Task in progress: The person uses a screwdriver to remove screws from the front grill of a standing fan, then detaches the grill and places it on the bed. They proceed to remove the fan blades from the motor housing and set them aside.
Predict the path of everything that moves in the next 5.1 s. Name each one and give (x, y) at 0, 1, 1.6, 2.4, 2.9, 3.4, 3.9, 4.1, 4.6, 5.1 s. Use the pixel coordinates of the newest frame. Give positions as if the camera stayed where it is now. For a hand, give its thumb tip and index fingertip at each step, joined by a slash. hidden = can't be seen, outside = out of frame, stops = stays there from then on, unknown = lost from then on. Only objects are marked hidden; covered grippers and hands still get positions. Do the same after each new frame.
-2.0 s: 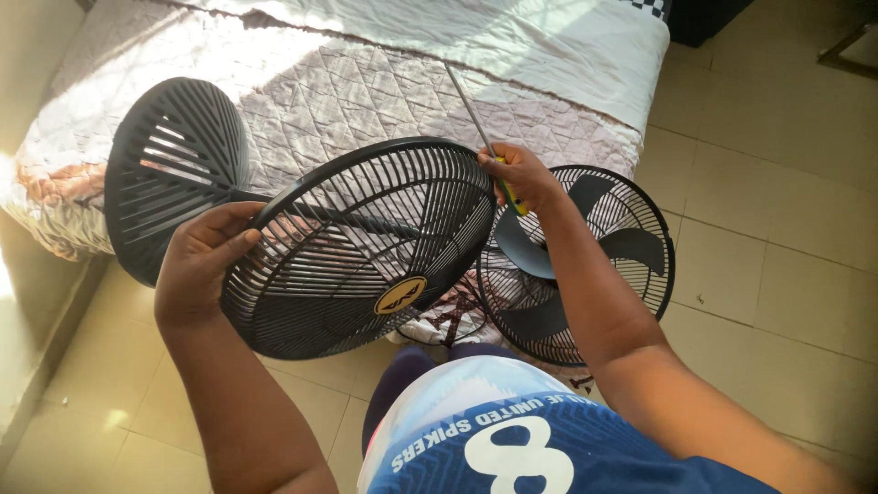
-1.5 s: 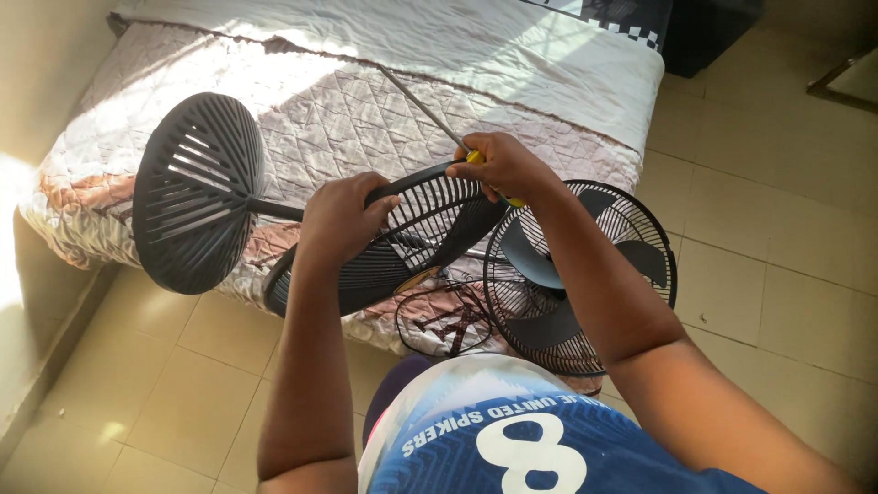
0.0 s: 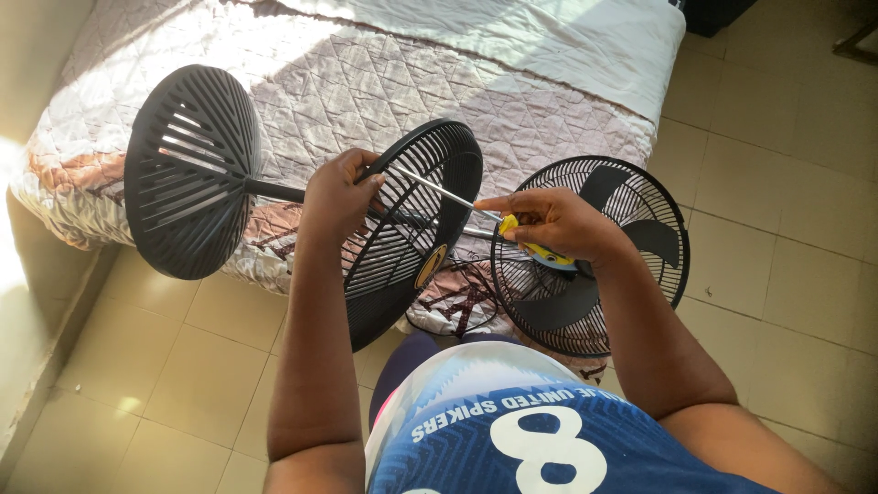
black front fan grill with gold logo: (405, 233) (403, 247) (405, 249) (406, 255) (406, 253) (402, 245) (409, 246) stops
yellow and green screwdriver: (494, 217) (497, 175) (497, 177) (499, 177) (499, 182) (498, 171) (495, 179) stops
left hand: (383, 179)/(384, 168) (373, 183)/(373, 178) (374, 188)/(374, 182) (379, 193)/(379, 187) (378, 194)/(377, 189) (374, 183)/(375, 178) (371, 181)/(372, 175) (367, 181)/(369, 173) (369, 183)/(372, 175) (372, 185)/(375, 178)
right hand: (508, 242)/(483, 207) (548, 187)/(550, 169) (556, 179)/(566, 148) (567, 183)/(570, 142) (564, 179)/(566, 151) (572, 158)/(560, 144) (551, 189)/(549, 169) (544, 188)/(541, 174) (550, 181)/(545, 168) (545, 195)/(552, 177)

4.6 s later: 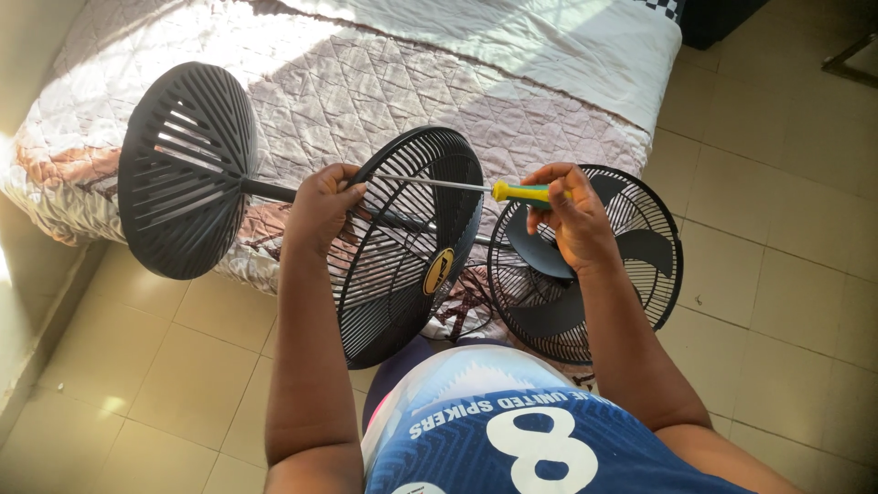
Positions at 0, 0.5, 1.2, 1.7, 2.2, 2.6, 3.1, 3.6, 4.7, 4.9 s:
black front fan grill with gold logo: (407, 247) (409, 250) (412, 251) (410, 254) (410, 252) (411, 253) (411, 253) (410, 260) (363, 270) (378, 265)
yellow and green screwdriver: (488, 189) (492, 189) (498, 189) (495, 197) (500, 189) (500, 195) (496, 219) (480, 175) (457, 199) (478, 190)
left hand: (366, 186)/(369, 179) (368, 189)/(372, 181) (372, 188)/(375, 182) (372, 189)/(374, 184) (376, 192)/(377, 184) (373, 190)/(376, 182) (379, 193)/(379, 184) (391, 210)/(391, 193) (368, 250)/(370, 228) (340, 248)/(347, 225)
right hand: (546, 188)/(540, 175) (540, 202)/(547, 184) (545, 207)/(547, 177) (546, 194)/(538, 180) (556, 202)/(552, 181) (549, 198)/(540, 187) (520, 242)/(504, 216) (503, 203)/(483, 179) (463, 208)/(459, 204) (475, 208)/(472, 196)

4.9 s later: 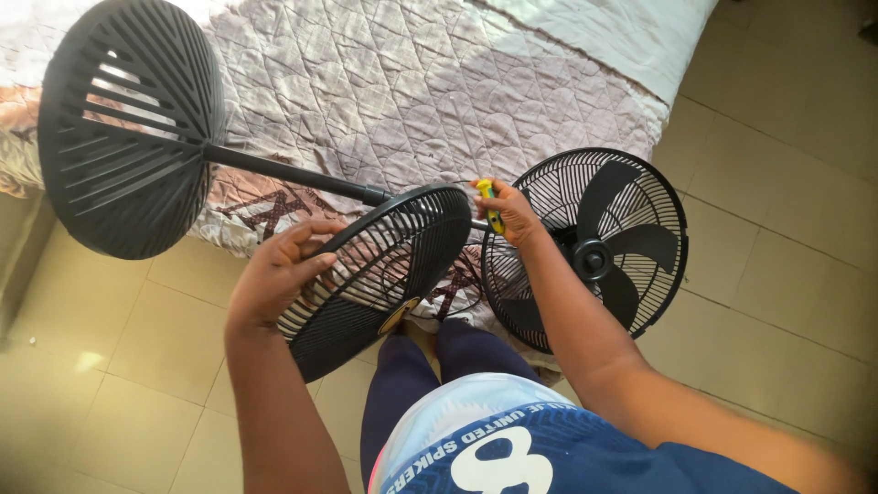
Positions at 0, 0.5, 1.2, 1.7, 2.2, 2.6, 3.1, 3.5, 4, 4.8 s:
black front fan grill with gold logo: (377, 279) (424, 277) (456, 292) (456, 241) (459, 222) (464, 229) (460, 211) (478, 222) (490, 238) (557, 258)
yellow and green screwdriver: (481, 178) (581, 125) (618, 116) (638, 159) (658, 165) (663, 167) (667, 159) (661, 163) (641, 195) (692, 213)
left hand: (334, 261)/(341, 232) (252, 275)/(251, 238) (312, 210)/(319, 211) (269, 222)/(282, 212) (267, 235)/(285, 226) (290, 259)/(309, 252) (290, 264)/(308, 258) (305, 264)/(316, 248) (326, 256)/(333, 244) (398, 272)/(401, 239)
right hand: (478, 199)/(474, 183) (574, 153)/(567, 139) (595, 147)/(594, 128) (621, 172)/(618, 162) (643, 174)/(636, 169) (648, 179)/(641, 170) (655, 171)/(643, 161) (659, 165)/(643, 160) (644, 186)/(632, 186) (691, 209)/(681, 210)

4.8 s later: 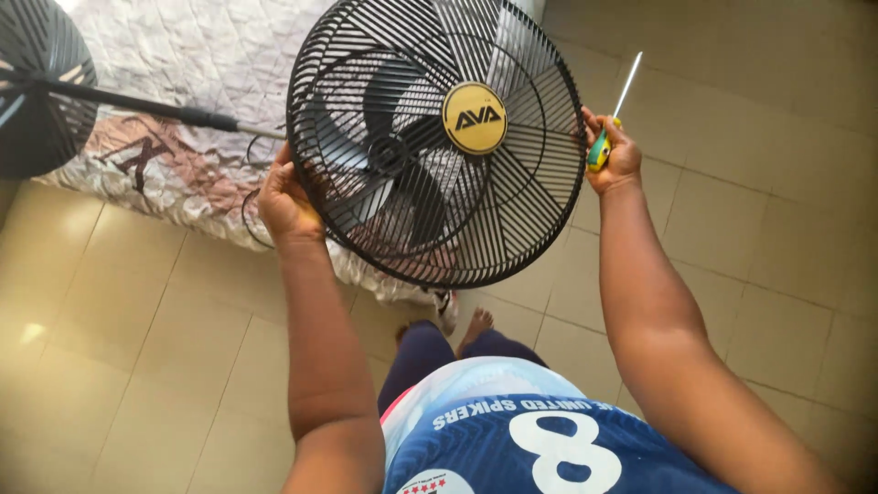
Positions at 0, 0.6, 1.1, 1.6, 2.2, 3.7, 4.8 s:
black front fan grill with gold logo: (436, 134) outside outside outside outside outside outside
yellow and green screwdriver: (613, 118) (701, 46) outside outside outside (584, 169) (481, 267)
small black blade cap: (388, 154) (388, 154) (388, 154) (388, 154) (388, 154) (388, 154) (484, 216)
left hand: (290, 163)/(294, 132) outside/(418, 9) (477, 1)/outside outside outside (520, 259)/(514, 252) (472, 261)/(473, 251)
right hand: (613, 115)/(602, 116) (711, 31)/(698, 28) outside outside outside (601, 173)/(573, 173) (491, 230)/(487, 215)

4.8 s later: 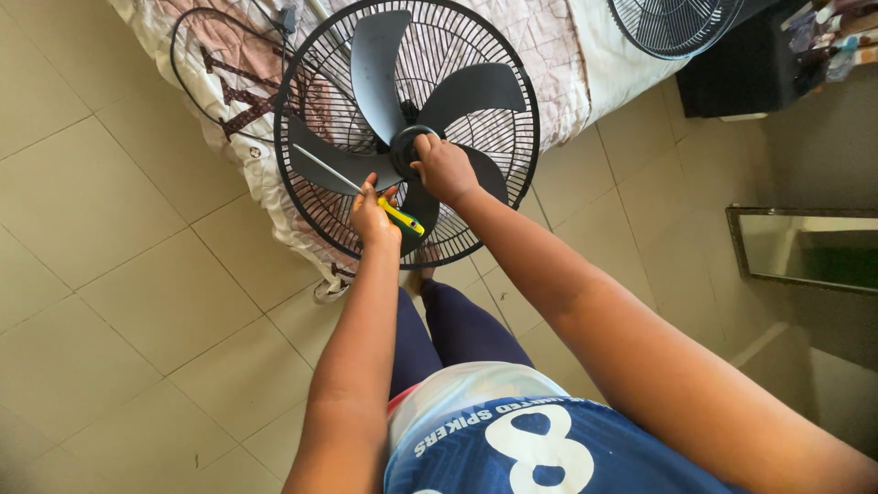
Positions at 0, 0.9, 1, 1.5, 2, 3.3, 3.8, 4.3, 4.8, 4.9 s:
yellow and green screwdriver: (370, 196) (366, 196) (366, 195) (363, 195) (364, 196) (479, 96) (601, 41) (583, 35) (599, 33) (603, 37)
small black blade cap: (417, 150) (411, 153) (412, 152) (413, 151) (412, 151) (662, 70) outside outside outside outside
left hand: (366, 183)/(375, 176) (360, 182)/(369, 174) (360, 182)/(369, 174) (358, 182)/(368, 175) (358, 182)/(368, 175) (481, 78)/(499, 73) (606, 19)/(610, 20) (589, 18)/(589, 23) (602, 14)/(606, 18) (608, 19)/(614, 21)
right hand: (413, 167)/(422, 149) (441, 153)/(439, 160) (441, 158)/(429, 146) (440, 153)/(437, 159) (436, 160)/(424, 146) (675, 79)/(667, 72) outside outside outside (611, 1)/(603, 2)

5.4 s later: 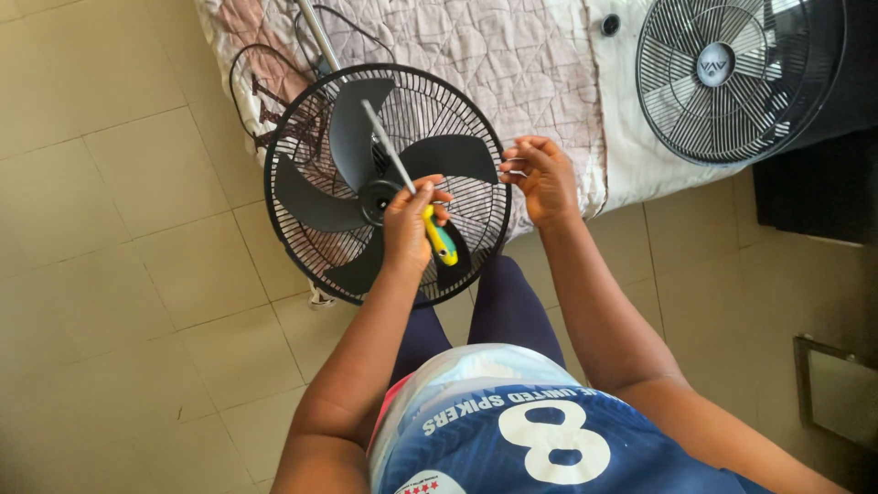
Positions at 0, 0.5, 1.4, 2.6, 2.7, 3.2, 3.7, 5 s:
yellow and green screwdriver: (417, 196) (361, 234) (375, 239) (369, 240) (376, 233) (390, 238) (392, 251) (386, 248)
black fan blade rotor: (383, 202) (399, 195) (403, 198) (414, 208) (418, 208) (430, 211) (425, 211) (428, 219)
left hand: (427, 186)/(437, 181) (369, 229)/(374, 216) (382, 232)/(386, 215) (376, 231)/(381, 220) (385, 226)/(390, 216) (398, 232)/(402, 216) (400, 244)/(401, 225) (396, 244)/(400, 231)
right hand: (525, 147)/(522, 142) (432, 193)/(438, 184) (422, 197)/(430, 188) (438, 224)/(449, 221) (435, 225)/(448, 220) (444, 219)/(457, 213) (438, 217)/(449, 209) (430, 239)/(463, 228)

